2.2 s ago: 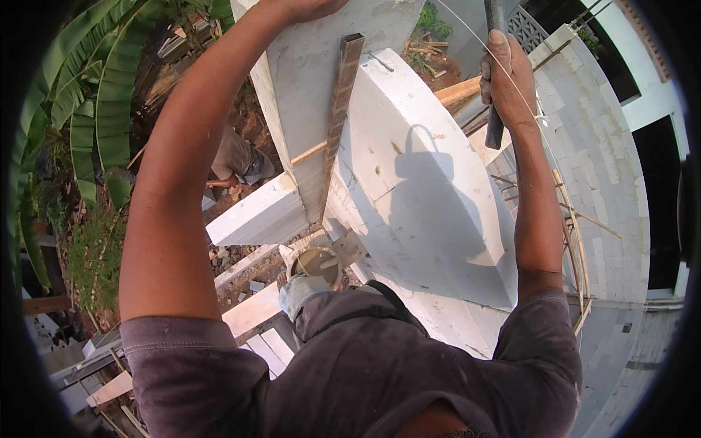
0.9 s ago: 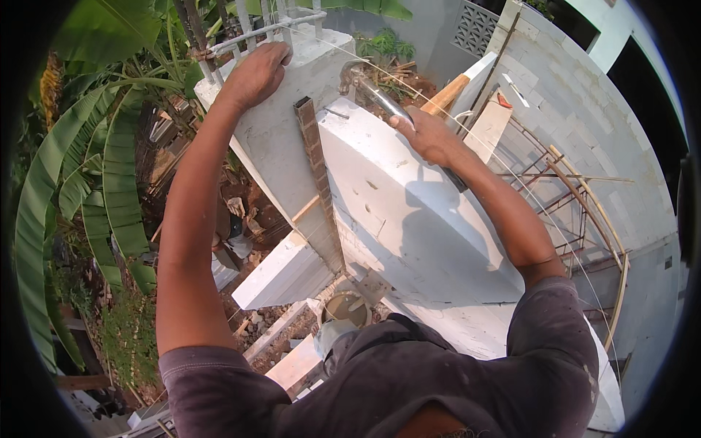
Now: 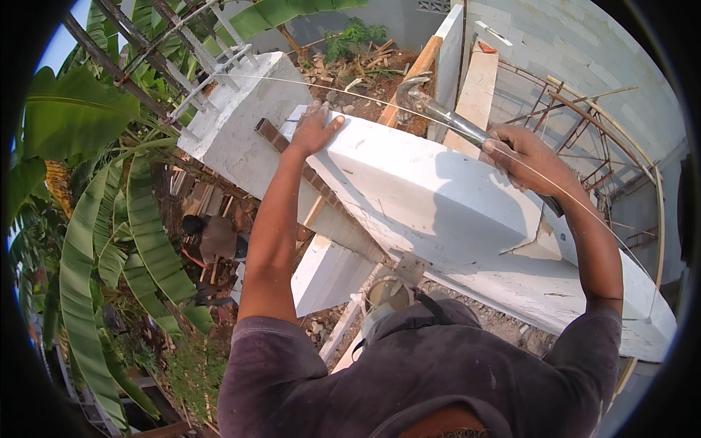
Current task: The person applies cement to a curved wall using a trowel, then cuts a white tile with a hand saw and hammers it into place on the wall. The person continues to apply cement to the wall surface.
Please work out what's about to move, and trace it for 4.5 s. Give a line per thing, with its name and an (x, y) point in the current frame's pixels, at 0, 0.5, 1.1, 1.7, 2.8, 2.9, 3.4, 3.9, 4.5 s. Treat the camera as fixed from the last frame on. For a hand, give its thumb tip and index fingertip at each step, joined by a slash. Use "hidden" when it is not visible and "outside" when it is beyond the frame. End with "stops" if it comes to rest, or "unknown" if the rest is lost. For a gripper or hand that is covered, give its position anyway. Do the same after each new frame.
claw hammer with black grip: (469, 130) (469, 305) (438, 370) (430, 364) (447, 339) stops
cement bucket with yellow handle: (389, 296) (389, 296) (389, 296) (389, 296) (386, 301) (384, 302) (365, 308) (337, 303) (319, 336)
cement trowel: (394, 288) (394, 288) (394, 288) (394, 288) (394, 288) (392, 292) (378, 311) (375, 281) (328, 96)
left hand: (344, 117)/(331, 104) (353, 215)/(338, 189) (298, 327)/(299, 324) (344, 314)/(345, 312) (363, 297)/(363, 306) (362, 297)/(360, 307) (345, 303)/(342, 317) (317, 298)/(317, 312) (301, 339)/(307, 348)
right hand: (482, 145)/(501, 163) (471, 324)/(475, 319) (432, 379)/(430, 383) (421, 365)/(416, 371) (405, 309)/(407, 305) (394, 304)/(395, 299) (378, 319)/(380, 316) (400, 314)/(409, 302) (351, 125)/(359, 106)

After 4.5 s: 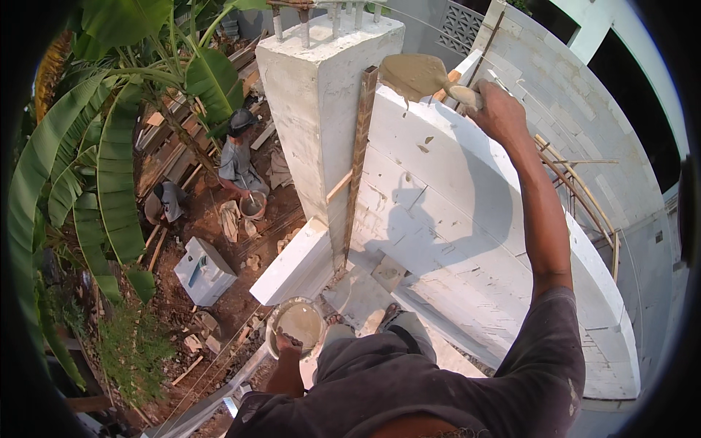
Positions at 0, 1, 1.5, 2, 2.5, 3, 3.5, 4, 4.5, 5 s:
cement bucket with yellow handle: (297, 327) (297, 334) (310, 302) (329, 297) (311, 307) (310, 309) (363, 276) (462, 254) (487, 250) (479, 246)
cement trowel: (425, 79) (448, 95) (331, 293) (364, 278) (466, 121) (507, 134) (370, 265) (446, 237) (528, 175) (518, 149)
left hand: (277, 327)/(283, 338) (276, 333)/(283, 345) (295, 295)/(296, 312) (307, 277)/(312, 294) (292, 295)/(294, 310) (289, 291)/(289, 308) (329, 263)/(345, 284) (417, 212)/(437, 252) (456, 187)/(467, 228) (440, 172)/(460, 217)
right hand: (466, 108)/(476, 97) (488, 136)/(497, 119) (360, 307)/(357, 293) (399, 302)/(404, 289) (507, 163)/(516, 145) (544, 189)/(549, 170) (405, 281)/(398, 267) (505, 262)/(499, 245) (572, 218)/(579, 199) (558, 198)/(560, 174)

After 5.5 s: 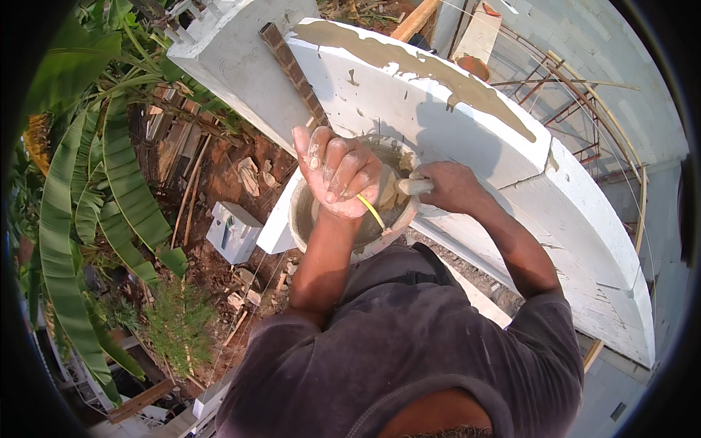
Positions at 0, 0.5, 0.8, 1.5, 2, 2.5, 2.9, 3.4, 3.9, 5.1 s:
cement bucket with yellow handle: (359, 197) (324, 193) (311, 207) (321, 184) (393, 179) (434, 185) (440, 199) (458, 214) (477, 218) (458, 216)
cement trowel: (394, 187) (420, 45) (355, 19) (384, 169) (424, 143) (563, 149) (550, 119) (431, 205) (512, 160) (594, 208)
left hand: (295, 126)/(312, 167) (275, 144)/(295, 175) (284, 150)/(302, 178) (292, 132)/(307, 169) (295, 101)/(308, 151) (339, 121)/(348, 165) (353, 127)/(369, 175) (402, 136)/(407, 186) (400, 130)/(411, 194) (405, 144)/(409, 186)
right hand: (424, 194)/(421, 181) (492, 89)/(492, 67) (408, 39)/(405, 18) (397, 184)/(393, 175) (501, 187)/(495, 158) (602, 216)/(611, 185) (588, 191)/(593, 161) (452, 217)/(448, 205) (568, 221)/(566, 190) (599, 276)/(614, 255)

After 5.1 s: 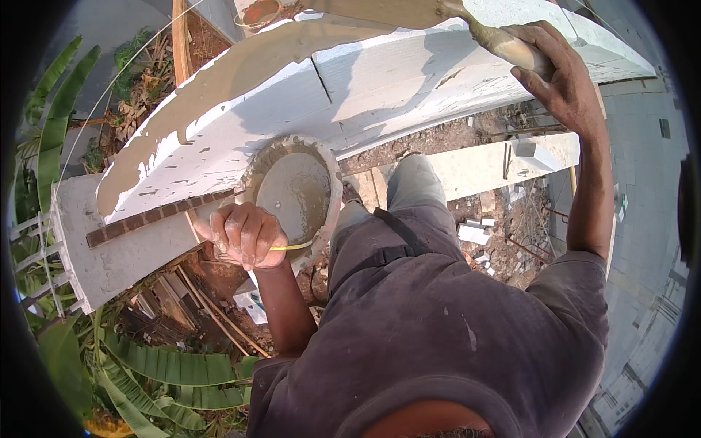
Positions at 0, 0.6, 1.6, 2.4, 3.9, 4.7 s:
cement bucket with yellow handle: (291, 199) (399, 172) (490, 165) (474, 151) (594, 143) (557, 128)
cement trowel: (422, 11) (354, 160) outside outside (531, 6) (535, 17)
left hand: (190, 223)/(220, 249) (273, 211)/(331, 238) (390, 217)/(448, 229) (383, 197)/(443, 211) (585, 157)/(599, 182) (515, 117)/(547, 146)
right hand: (515, 70)/(509, 31) (382, 152)/(379, 150) (560, 18)/outside (538, 8)/outside (567, 26)/(552, 5) (579, 53)/(570, 30)

